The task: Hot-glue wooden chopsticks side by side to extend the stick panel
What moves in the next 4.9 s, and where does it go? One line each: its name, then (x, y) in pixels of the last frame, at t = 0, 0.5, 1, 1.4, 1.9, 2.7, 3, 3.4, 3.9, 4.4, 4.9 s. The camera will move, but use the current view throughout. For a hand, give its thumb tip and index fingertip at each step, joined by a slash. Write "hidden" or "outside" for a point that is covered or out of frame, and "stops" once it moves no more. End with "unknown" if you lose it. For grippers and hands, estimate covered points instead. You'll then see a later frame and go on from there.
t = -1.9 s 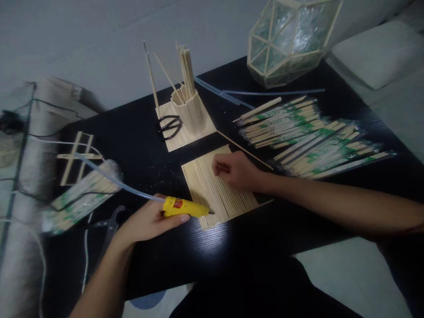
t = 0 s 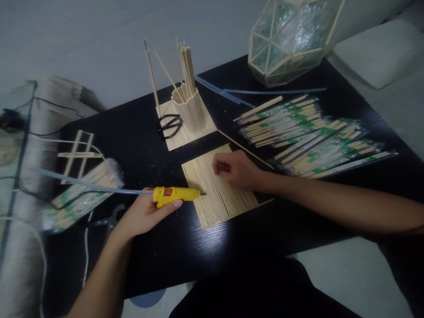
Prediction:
yellow hot glue gun: (175, 194) (174, 193) (176, 195) (175, 195) (169, 180) (169, 181) (169, 179) (170, 177) (169, 179) (170, 181) (172, 186)
left hand: (178, 203)/(172, 211) (179, 200)/(173, 208) (181, 203)/(177, 208) (181, 203)/(177, 209) (175, 185)/(171, 195) (177, 186)/(173, 196) (176, 183)/(173, 193) (176, 182)/(172, 195) (175, 184)/(170, 197) (176, 186)/(169, 198) (178, 193)/(171, 202)

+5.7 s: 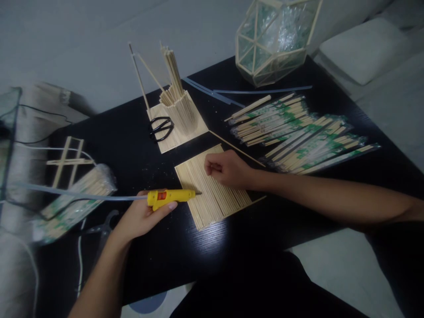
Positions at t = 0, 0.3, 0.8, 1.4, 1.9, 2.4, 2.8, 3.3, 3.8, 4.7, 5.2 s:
yellow hot glue gun: (170, 197) (171, 199) (174, 205) (177, 209) (176, 206) (167, 190) (165, 184) (163, 181) (165, 184) (183, 215) (183, 214)
left hand: (174, 202)/(169, 211) (176, 204)/(172, 211) (179, 211)/(173, 217) (183, 217)/(174, 223) (180, 213)/(174, 219) (175, 197)/(173, 202) (173, 190)/(171, 193) (172, 186)/(170, 191) (174, 190)/(171, 198) (187, 224)/(179, 228) (187, 222)/(177, 227)

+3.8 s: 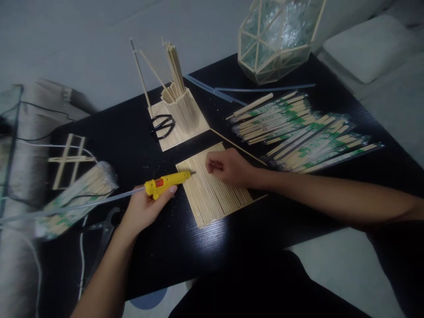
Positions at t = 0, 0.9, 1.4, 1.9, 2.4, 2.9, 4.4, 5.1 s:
yellow hot glue gun: (166, 182) (184, 213) (184, 212) (180, 208) (176, 205) (184, 213) (165, 180) (161, 173)
left hand: (175, 188)/(172, 195) (188, 221)/(180, 225) (188, 220)/(178, 225) (185, 216)/(174, 222) (182, 213)/(173, 219) (189, 221)/(178, 225) (173, 185)/(171, 193) (172, 174)/(172, 188)
right hand: (214, 168)/(213, 173) (215, 168)/(213, 174) (215, 169)/(212, 174) (215, 169)/(212, 174) (215, 169)/(212, 174) (215, 168)/(213, 173) (215, 168)/(213, 173) (212, 163)/(210, 163)

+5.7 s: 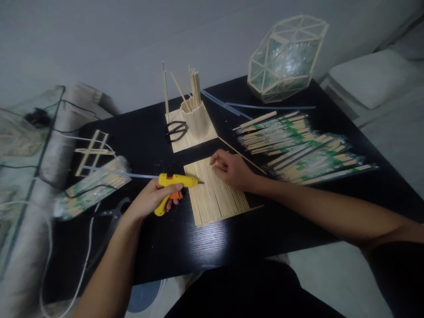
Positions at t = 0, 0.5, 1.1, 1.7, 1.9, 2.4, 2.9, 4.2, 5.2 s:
yellow hot glue gun: (175, 183) (180, 201) (178, 187) (175, 182) (175, 184) (178, 192) (179, 191) (170, 177) (176, 179)
left hand: (184, 185)/(180, 196) (186, 211)/(182, 216) (181, 195)/(184, 203) (179, 188)/(180, 201) (179, 189)/(178, 203) (184, 204)/(179, 208) (186, 200)/(179, 207) (175, 182)/(172, 186) (178, 186)/(171, 193)
right hand: (216, 167)/(214, 166) (216, 168)/(214, 168) (215, 168)/(214, 168) (215, 168)/(213, 167) (215, 168)/(213, 167) (214, 168)/(213, 167) (214, 168)/(213, 168) (215, 171)/(221, 172) (215, 170)/(219, 173)

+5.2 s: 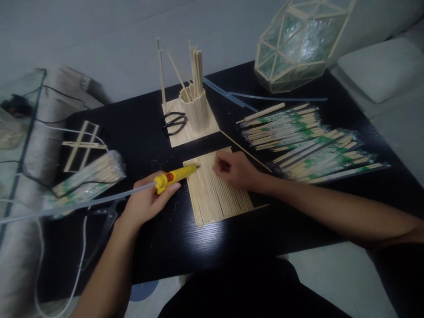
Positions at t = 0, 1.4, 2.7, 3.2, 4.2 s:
yellow hot glue gun: (174, 177) (176, 180) (178, 192) (180, 197) (184, 208)
left hand: (177, 184)/(170, 191) (180, 187)/(170, 194) (182, 199)/(169, 205) (183, 203)/(169, 210) (188, 215)/(173, 221)

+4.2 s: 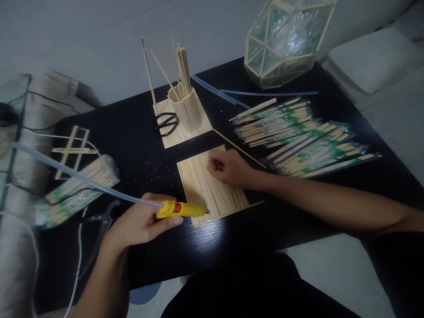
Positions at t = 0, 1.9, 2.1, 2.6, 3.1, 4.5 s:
yellow hot glue gun: (179, 209) (172, 188) (170, 182) (170, 177) (167, 176) (165, 175)
left hand: (183, 216)/(168, 223) (174, 197)/(166, 205) (175, 192)/(174, 191) (174, 185)/(168, 193) (173, 183)/(167, 195) (173, 177)/(172, 192)

